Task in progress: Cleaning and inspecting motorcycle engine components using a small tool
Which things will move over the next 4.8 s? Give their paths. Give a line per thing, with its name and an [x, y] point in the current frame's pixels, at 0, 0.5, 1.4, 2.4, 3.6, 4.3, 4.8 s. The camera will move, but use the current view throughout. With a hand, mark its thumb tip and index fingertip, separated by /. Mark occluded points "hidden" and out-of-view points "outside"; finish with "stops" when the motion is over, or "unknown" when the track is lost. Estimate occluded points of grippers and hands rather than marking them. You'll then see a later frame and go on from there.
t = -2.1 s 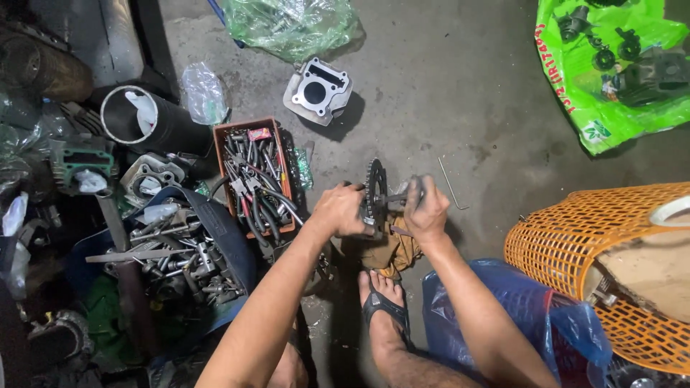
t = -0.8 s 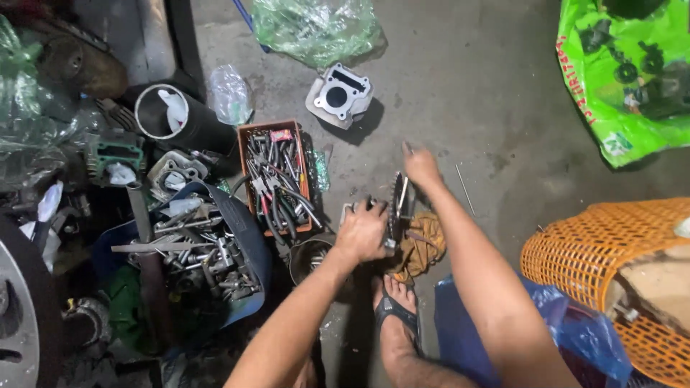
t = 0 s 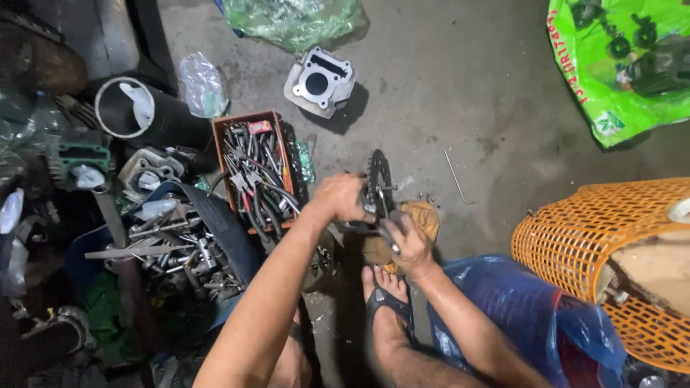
cylinder head with large sprocket: [374, 197] [377, 226] [369, 201] [358, 192] [356, 194] [363, 204] [353, 195]
metal ring wrench: [387, 223] [381, 166] [398, 182] [379, 202] [380, 186] [366, 164] [379, 193]
left hand: [377, 226]/[364, 195] [373, 243]/[373, 207] [358, 228]/[352, 201] [364, 218]/[344, 187] [357, 223]/[338, 194] [363, 238]/[352, 201] [353, 219]/[337, 188]
right hand: [383, 234]/[382, 220] [372, 166]/[385, 164] [401, 183]/[411, 174] [382, 225]/[395, 211] [394, 178]/[397, 200] [358, 141]/[365, 147] [394, 193]/[399, 213]

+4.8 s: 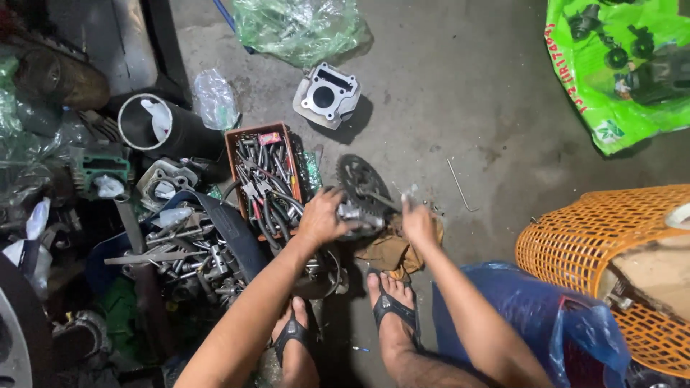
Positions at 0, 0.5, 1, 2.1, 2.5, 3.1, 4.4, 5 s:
cylinder head with large sprocket: [361, 203] [371, 232] [377, 218] [371, 212] [360, 202] [371, 211] [372, 210] [374, 222]
metal ring wrench: [386, 202] [359, 184] [398, 187] [388, 181] [385, 209] [393, 187] [398, 203] [361, 156]
left hand: [361, 226]/[346, 196] [372, 247]/[365, 220] [368, 250]/[367, 216] [366, 244]/[358, 208] [362, 222]/[345, 196] [367, 241]/[360, 207] [362, 236]/[358, 204] [366, 235]/[360, 210]
right hand: [401, 202]/[405, 222] [354, 193]/[366, 192] [399, 161]/[406, 174] [381, 156]/[396, 161] [398, 227]/[401, 235] [397, 162]/[408, 171] [409, 197]/[415, 220] [355, 165]/[361, 165]

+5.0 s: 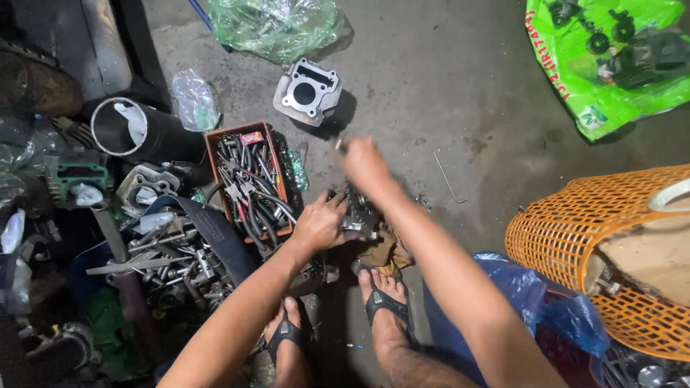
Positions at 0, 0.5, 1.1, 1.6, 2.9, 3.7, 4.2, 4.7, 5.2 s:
cylinder head with large sprocket: [359, 217] [346, 197] [357, 207] [352, 199] [360, 208] [333, 189] [337, 210] [343, 197] [352, 192]
metal ring wrench: [343, 151] [372, 199] [354, 167] [379, 203] [391, 189] [348, 208] [328, 195] [372, 187] [345, 218]
left hand: [351, 230]/[344, 206] [348, 223]/[330, 194] [350, 234]/[340, 202] [349, 226]/[334, 195] [356, 239]/[345, 203] [344, 214]/[319, 195] [339, 218]/[327, 201] [342, 224]/[325, 194] [351, 222]/[341, 199]
right hand: [337, 160]/[343, 160] [385, 203]/[395, 228] [334, 136]/[343, 140] [387, 202]/[395, 223] [402, 166]/[408, 182] [350, 238]/[362, 231] [326, 193]/[335, 198] [380, 175]/[389, 195] [339, 232]/[349, 223]

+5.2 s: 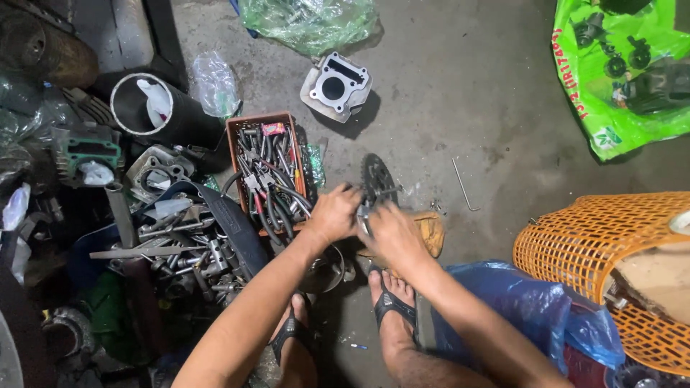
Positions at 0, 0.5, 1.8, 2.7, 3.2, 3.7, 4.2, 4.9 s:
cylinder head with large sprocket: [374, 193] [382, 210] [378, 201] [379, 213] [380, 238] [381, 239] [399, 233] [397, 236]
metal ring wrench: [367, 219] [404, 194] [400, 196] [387, 170] [408, 188] [408, 186] [413, 199] [421, 271]
left hand: [371, 223]/[362, 199] [375, 240]/[367, 207] [366, 220]/[363, 191] [379, 237]/[361, 211] [364, 235]/[363, 223] [373, 233]/[369, 228] [420, 272]/[393, 214] [390, 264]/[392, 224]
right hand: [359, 232]/[370, 224] [408, 170]/[419, 180] [416, 192]/[417, 211] [384, 149]/[392, 156] [398, 191]/[402, 203] [398, 193]/[400, 205] [414, 181]/[413, 193] [415, 270]/[411, 261]

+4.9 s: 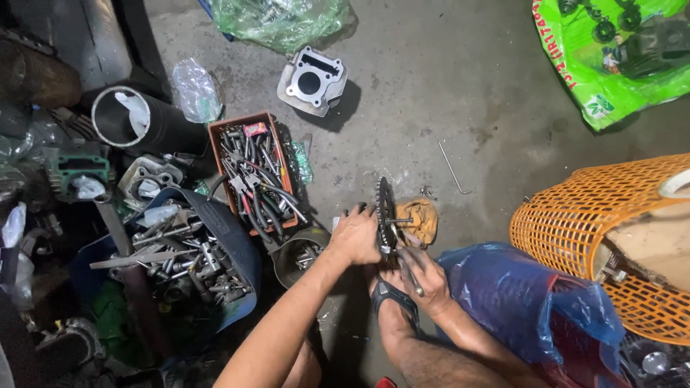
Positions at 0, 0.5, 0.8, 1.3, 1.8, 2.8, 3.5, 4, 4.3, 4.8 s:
cylinder head with large sprocket: [382, 224] [382, 219] [382, 214] [380, 225] [374, 213] [369, 216] [376, 224] [357, 198] [363, 200] [364, 203]
metal ring wrench: [405, 257] [386, 250] [381, 219] [410, 197] [404, 228] [390, 192] [336, 181] [387, 200] [374, 223] [390, 184]
left hand: [376, 253]/[377, 212] [377, 252]/[378, 213] [379, 255]/[379, 217] [373, 260]/[372, 217] [384, 240]/[367, 203] [373, 246]/[364, 206] [382, 236]/[369, 206] [379, 223]/[358, 202] [379, 235]/[364, 204] [377, 235]/[360, 201]
right hand: [399, 257]/[394, 248] [381, 246]/[385, 228] [374, 219]/[384, 222] [413, 176]/[422, 188] [410, 243]/[421, 254] [392, 167]/[401, 174] [337, 188]/[344, 189] [404, 195]/[413, 211] [367, 230]/[376, 224] [387, 170]/[398, 173]

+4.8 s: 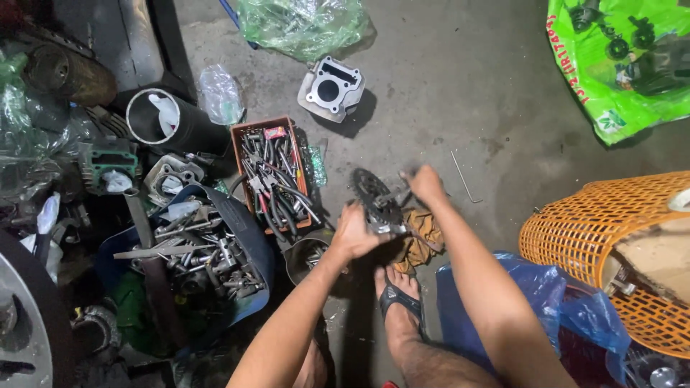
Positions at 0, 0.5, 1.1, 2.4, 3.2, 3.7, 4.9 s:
cylinder head with large sprocket: [378, 208] [366, 194] [375, 205] [377, 214] [384, 213] [378, 217] [378, 217]
metal ring wrench: [402, 191] [376, 202] [400, 195] [420, 225] [434, 235] [436, 238] hidden
left hand: [390, 239]/[374, 206] [391, 229]/[374, 206] [389, 233]/[373, 207] [363, 223]/[363, 207] [359, 221]/[362, 221] [353, 213]/[357, 210] [339, 256]/[347, 253]
right hand: [400, 177]/[411, 181] [372, 215]/[382, 216] [408, 189]/[418, 204] [426, 217]/[418, 217] [437, 222]/[428, 232] [435, 224]/[427, 230] [383, 275]/[377, 253]

